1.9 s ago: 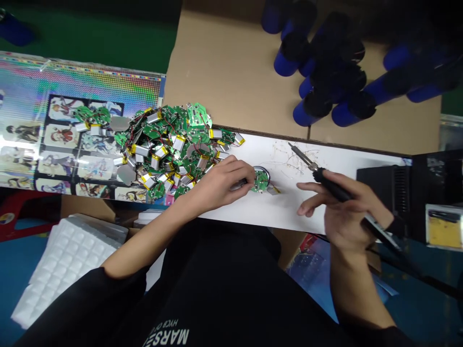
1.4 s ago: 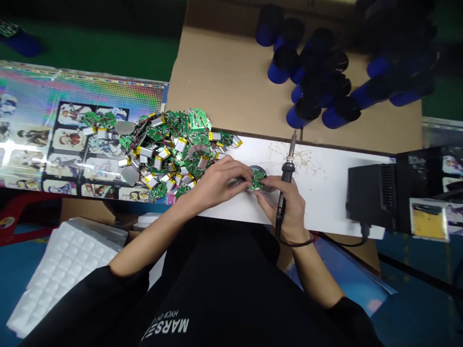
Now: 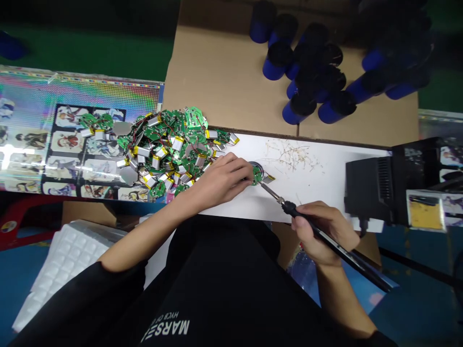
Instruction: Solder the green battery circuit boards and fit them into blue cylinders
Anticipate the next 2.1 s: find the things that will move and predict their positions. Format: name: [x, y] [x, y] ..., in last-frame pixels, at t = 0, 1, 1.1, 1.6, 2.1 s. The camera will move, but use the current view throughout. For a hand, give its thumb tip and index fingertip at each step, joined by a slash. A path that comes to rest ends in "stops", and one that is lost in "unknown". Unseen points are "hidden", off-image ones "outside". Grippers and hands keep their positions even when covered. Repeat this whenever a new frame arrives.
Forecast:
black soldering iron: [318, 233] [311, 230] [311, 231] [328, 234] [338, 212]
right hand: [292, 216]/[297, 209] [287, 215]/[288, 212] [287, 214]/[288, 211] [303, 214]/[309, 211] [358, 219]/[319, 186]

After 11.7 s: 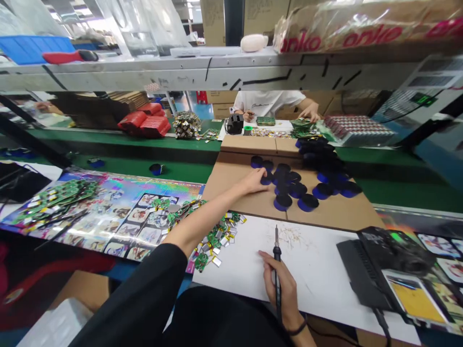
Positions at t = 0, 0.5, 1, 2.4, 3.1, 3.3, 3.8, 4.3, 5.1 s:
black soldering iron: [278, 280] [287, 278] [308, 281] [308, 275] [297, 263] [283, 262] [267, 261] [271, 256] [290, 256]
blue cylinder housing: [265, 177] [249, 245] stops
green battery circuit board: hidden hidden hidden [247, 231] [274, 249] [262, 250] [247, 252] stops
left hand: [269, 187]/[267, 178] [249, 256]/[250, 241] [218, 214]/[216, 210] [249, 235]/[241, 225] [235, 254]/[238, 240] [244, 253]/[247, 249] [246, 242]/[245, 245] [250, 247]/[250, 249] [243, 254]/[244, 256]
right hand: [267, 267]/[262, 258] [272, 265]/[268, 259] [297, 265]/[296, 259] [292, 262]/[288, 248] [270, 260]/[280, 244] [262, 261]/[266, 246] [251, 259]/[251, 248] [253, 250]/[254, 243] [285, 251]/[279, 239]

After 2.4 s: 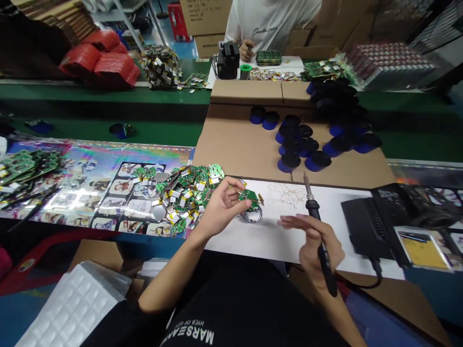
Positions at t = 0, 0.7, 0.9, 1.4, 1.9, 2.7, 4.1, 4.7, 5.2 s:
black soldering iron: [320, 239] [305, 226] [289, 225] [271, 225] [276, 221] [300, 222] [286, 230] [304, 245] [301, 244]
green battery circuit board: [249, 199] [279, 213] [265, 215] [249, 218] stops
left hand: [253, 202]/[241, 191] [236, 221]/[239, 207] [246, 219]/[248, 215] [247, 209]/[246, 211] [252, 214]/[252, 215] [244, 220]/[245, 222] [246, 216]/[246, 220] stops
right hand: [301, 227]/[298, 213] [274, 223]/[287, 208] [265, 225]/[270, 211] [252, 224]/[253, 214] [256, 216]/[257, 210] [294, 217]/[287, 204] [272, 226]/[268, 213] [284, 237]/[284, 232] [280, 236]/[280, 233]

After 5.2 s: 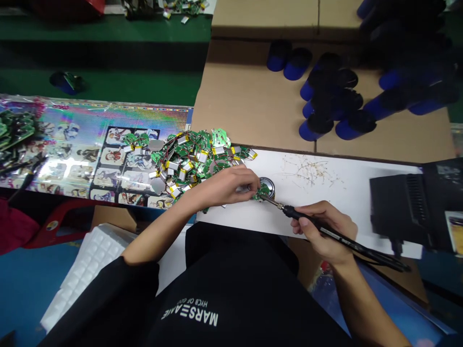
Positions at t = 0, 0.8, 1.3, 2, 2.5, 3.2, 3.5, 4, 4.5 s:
black soldering iron: [320, 227] [289, 209] [290, 205] [329, 221] [326, 254] [320, 249] [319, 250] [349, 247] [334, 243]
blue cylinder housing: [266, 188] [266, 188] [266, 188] [266, 188] [266, 188] [266, 188] [266, 188] [266, 188] [276, 185]
green battery circuit board: [262, 193] [264, 193] [268, 193] [269, 192] [270, 191] [271, 192] [271, 192] [271, 191] [275, 190]
left hand: [255, 190]/[254, 197] [257, 193]/[256, 197] [261, 194]/[260, 195] stops
right hand: [295, 216]/[294, 212] [263, 203]/[271, 192] [266, 197]/[270, 190] [322, 213]/[322, 193] [303, 236]/[306, 230] [298, 232]/[300, 228] [297, 233]/[298, 229] [327, 230]/[334, 225] [318, 228]/[323, 221]

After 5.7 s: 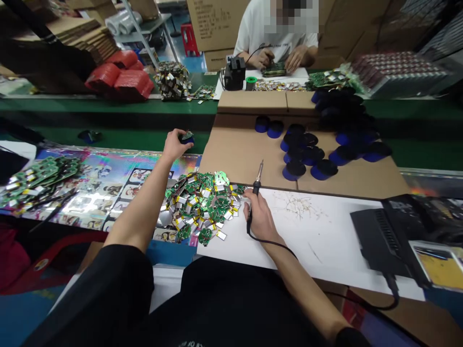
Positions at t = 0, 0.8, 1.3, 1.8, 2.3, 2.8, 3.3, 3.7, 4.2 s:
black soldering iron: [252, 204] [338, 246] [315, 243] [294, 238] [279, 242] [284, 232] [285, 233] [282, 233] [315, 235]
blue cylinder housing: [294, 171] [291, 174] [258, 226] [255, 215] stops
green battery circuit board: [241, 196] [299, 218] [282, 225] [264, 227] [257, 223] stops
left hand: [191, 144]/[185, 136] [291, 187]/[288, 180] [259, 243]/[259, 230] [256, 221]/[256, 221] [254, 217]/[252, 219] [257, 224]/[255, 225] [259, 227]/[258, 225] [256, 224]/[255, 227] [251, 223]/[253, 227]
right hand: [247, 205]/[240, 197] [309, 229]/[324, 224] [293, 229]/[298, 221] [276, 226]/[275, 219] [263, 234]/[262, 225] [260, 222]/[265, 217] [262, 222]/[266, 217] [261, 226]/[263, 220] [311, 228]/[301, 208]

